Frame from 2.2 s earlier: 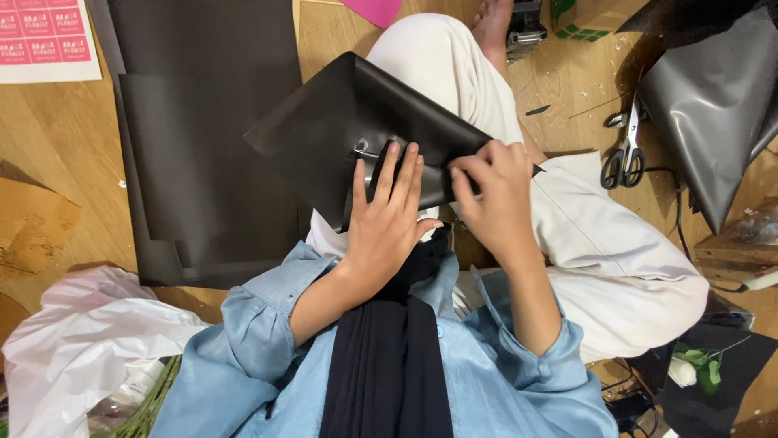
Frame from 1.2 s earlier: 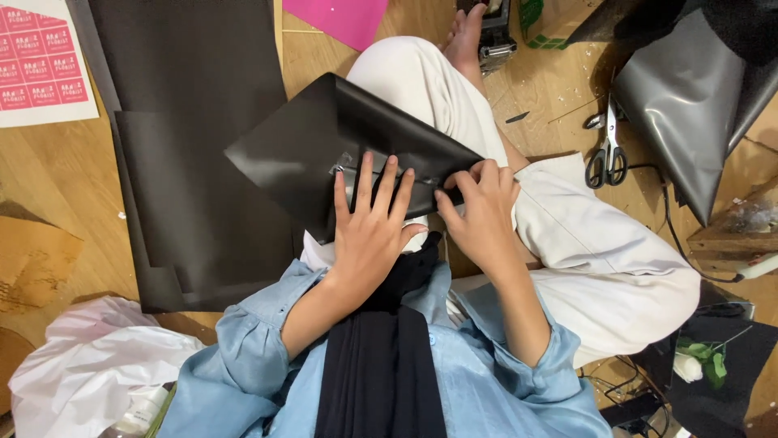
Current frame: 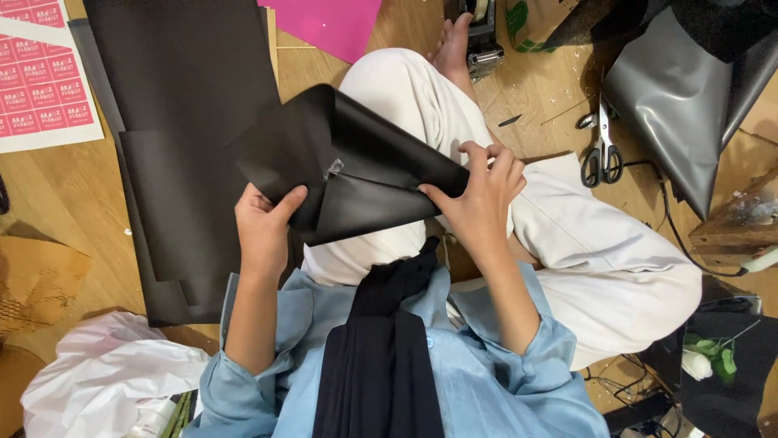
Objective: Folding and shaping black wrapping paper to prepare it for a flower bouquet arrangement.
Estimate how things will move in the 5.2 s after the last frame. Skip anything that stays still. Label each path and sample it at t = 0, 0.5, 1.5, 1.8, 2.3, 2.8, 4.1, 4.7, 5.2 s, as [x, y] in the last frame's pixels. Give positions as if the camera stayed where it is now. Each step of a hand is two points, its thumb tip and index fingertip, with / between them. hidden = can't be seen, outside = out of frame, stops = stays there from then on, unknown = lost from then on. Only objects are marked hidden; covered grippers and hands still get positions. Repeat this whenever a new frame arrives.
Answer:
black paper cone: [355, 168] [339, 160] [346, 156] [346, 143] [351, 131] stops
left hand: [302, 187]/[284, 164] [273, 161]/[269, 152] [327, 179]/[247, 176] [314, 152]/[277, 143] [355, 159]/[270, 150] [354, 158]/[267, 143] stops
right hand: [425, 189]/[463, 152] [488, 212]/[480, 201] [498, 40]/[497, 43] [492, 65]/[501, 74] [495, 91]/[495, 92] [405, 203]/[417, 141] [391, 190]/[397, 148] [386, 189]/[390, 147] [400, 207]/[413, 142]

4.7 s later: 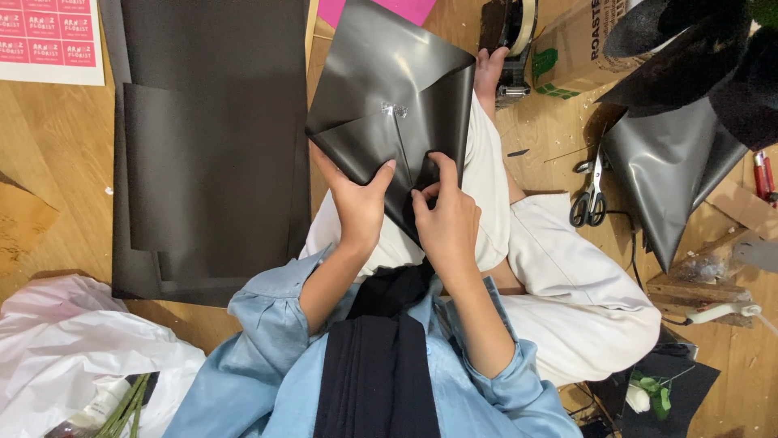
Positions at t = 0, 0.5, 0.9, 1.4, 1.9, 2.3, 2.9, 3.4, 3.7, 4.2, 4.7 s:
black paper cone: [395, 128] [395, 128] [395, 129] [410, 150] [445, 236] [450, 259] [587, 314] [573, 271] [711, 212] [648, 156] [650, 164]
black wrapping paper sheet: [207, 170] [207, 170] [207, 170] [207, 170] [207, 170] [207, 170] [207, 170] [209, 167] [210, 166] [207, 176] [184, 105]
left hand: [391, 162]/[313, 125] [389, 159]/[307, 125] [392, 158]/[308, 133] [417, 182]/[369, 148] [421, 200]/[422, 184] [407, 203]/[404, 201] [291, 124]/[288, 117] unknown
right hand: [418, 195]/[430, 156] [428, 214]/[455, 156] [436, 215]/[470, 179] [471, 277]/[473, 255] [547, 353]/[549, 304] [578, 381]/[566, 386] [700, 414]/[693, 407] [731, 322]/[722, 318] outside [694, 252]/[692, 270] [672, 261]/[683, 261]

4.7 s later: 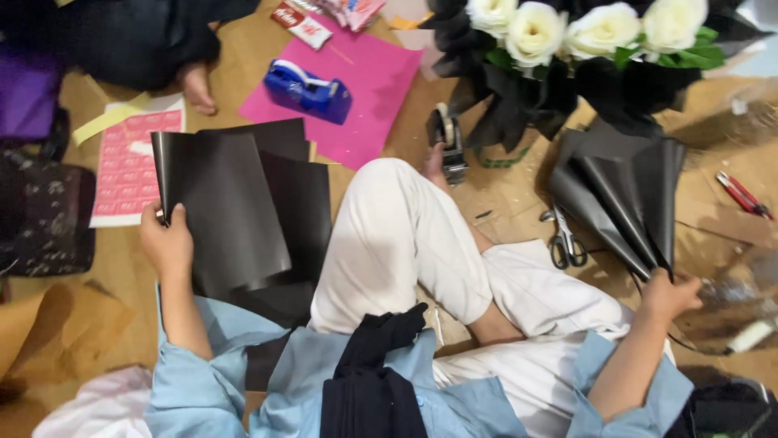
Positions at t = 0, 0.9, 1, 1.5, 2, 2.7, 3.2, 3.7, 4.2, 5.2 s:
black paper cone: [611, 201] [609, 181] stops
black wrapping paper sheet: [225, 209] [232, 261] [224, 264] [229, 251] [238, 227] [373, 220] [356, 193] [359, 192] [362, 193] [359, 214]
black-handled scissors: [564, 240] [564, 240] [564, 240] [569, 243] [563, 245] [562, 338] [424, 336] [422, 315] [423, 311] [415, 304]
left hand: [180, 208]/[170, 207] [266, 300]/[215, 293] [257, 301]/[212, 295] unknown
right hand: [664, 277]/[675, 276] [582, 257]/[596, 246] [593, 257]/[614, 246] [563, 255]/[577, 260] [562, 260]/[569, 266] [517, 349]/[528, 344] [441, 353]/[412, 368] [434, 328]/[411, 346] [433, 321]/[409, 341] [438, 300]/[414, 332]

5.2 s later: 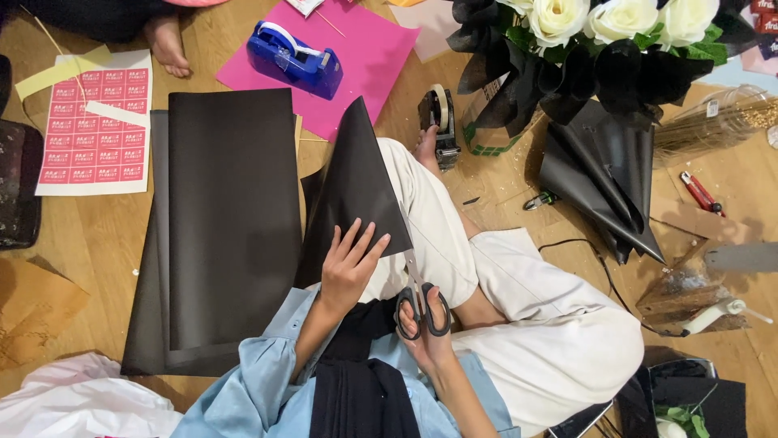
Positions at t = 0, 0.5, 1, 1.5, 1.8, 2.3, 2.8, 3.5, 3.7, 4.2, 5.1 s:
black wrapping paper sheet: [355, 195] [351, 196] [350, 204] [356, 209] [369, 229] [367, 220] [350, 219] [376, 219] [389, 219] [376, 221] [375, 230]
black wrapping paper half sheet: hidden hidden hidden hidden hidden hidden [270, 186] [223, 228] stops
black-handled scissors: [416, 290] [407, 268] [406, 263] [415, 247] [458, 212] [549, 209] [544, 224] stops
left hand: [376, 248]/[387, 236] [372, 249]/[382, 234] [378, 263]/[388, 249] [384, 277]/[395, 264] [385, 320]/[402, 311] [366, 283]/[371, 274] [217, 231]/[208, 230] [309, 292]/[333, 271] [312, 272]/[339, 259] [328, 274]/[338, 272] [337, 312]/[347, 319]
right hand: [435, 286]/[409, 318] [424, 261]/[399, 294] [429, 256]/[394, 290] [431, 235]/[404, 263] [476, 216]/[452, 221] [539, 222]/[554, 234] [385, 226]/[394, 230] [435, 232]/[440, 240] [450, 241]/[456, 246] [436, 245]/[442, 250] [459, 231]/[462, 232]

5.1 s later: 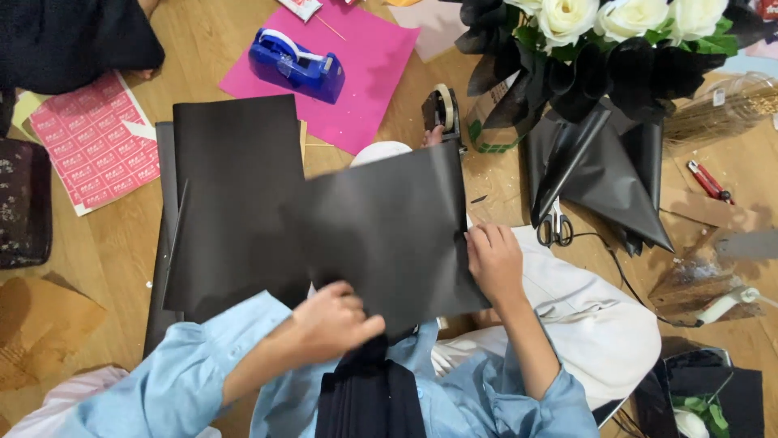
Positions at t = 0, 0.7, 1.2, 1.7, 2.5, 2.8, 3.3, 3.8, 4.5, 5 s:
black wrapping paper sheet: [387, 237] [356, 242] [354, 241] [364, 239] [385, 228] [390, 227] [388, 232] [386, 230] [381, 225] [375, 224]
left hand: [353, 321]/[364, 327] [340, 250]/[341, 245] [331, 246]/[332, 232] [352, 223]/[359, 214] [352, 230]/[352, 222] [363, 216]/[367, 206] [360, 231]/[362, 223] [362, 220]/[363, 214] [359, 221]/[360, 220] [360, 213]/[356, 219]
right hand: [470, 233]/[473, 234] [404, 289]/[411, 285] [407, 290]/[409, 284] [455, 290]/[453, 279] [490, 289]/[490, 275] [497, 288]/[497, 274] [502, 297]/[500, 291] [494, 304]/[492, 294] [477, 305]/[475, 295] [473, 302]/[471, 294]

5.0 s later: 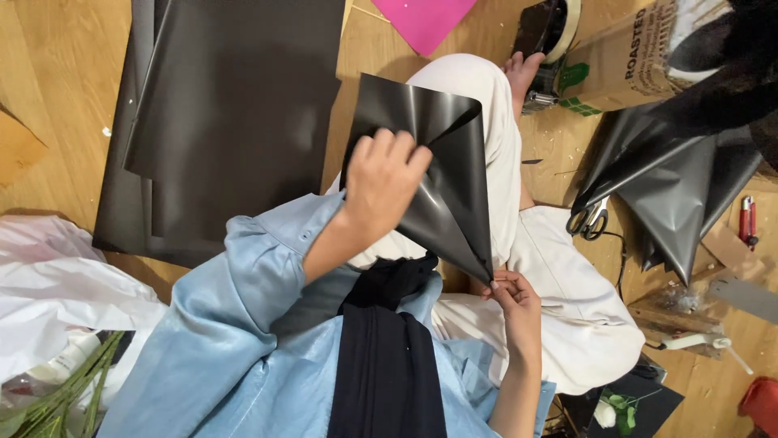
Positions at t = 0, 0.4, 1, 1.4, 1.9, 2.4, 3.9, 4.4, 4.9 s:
black wrapping paper sheet: [425, 164] [422, 159] [419, 151] [420, 149] [421, 147] [422, 148] [424, 161] stops
left hand: [421, 154]/[415, 161] [445, 233]/[418, 168] [445, 233]/[424, 168] [446, 231]/[425, 168] [445, 231]/[427, 169] [445, 231]/[430, 171] [447, 238]/[441, 176] [444, 238]/[439, 179] [444, 241]/[436, 181]
right hand: [493, 283]/[493, 273] [490, 285]/[489, 278] [450, 197]/[442, 171] [447, 184]/[437, 152] [448, 186]/[445, 151] [449, 189]/[447, 150] [553, 86]/[553, 86] [541, 112]/[544, 115] [543, 113]/[545, 112]

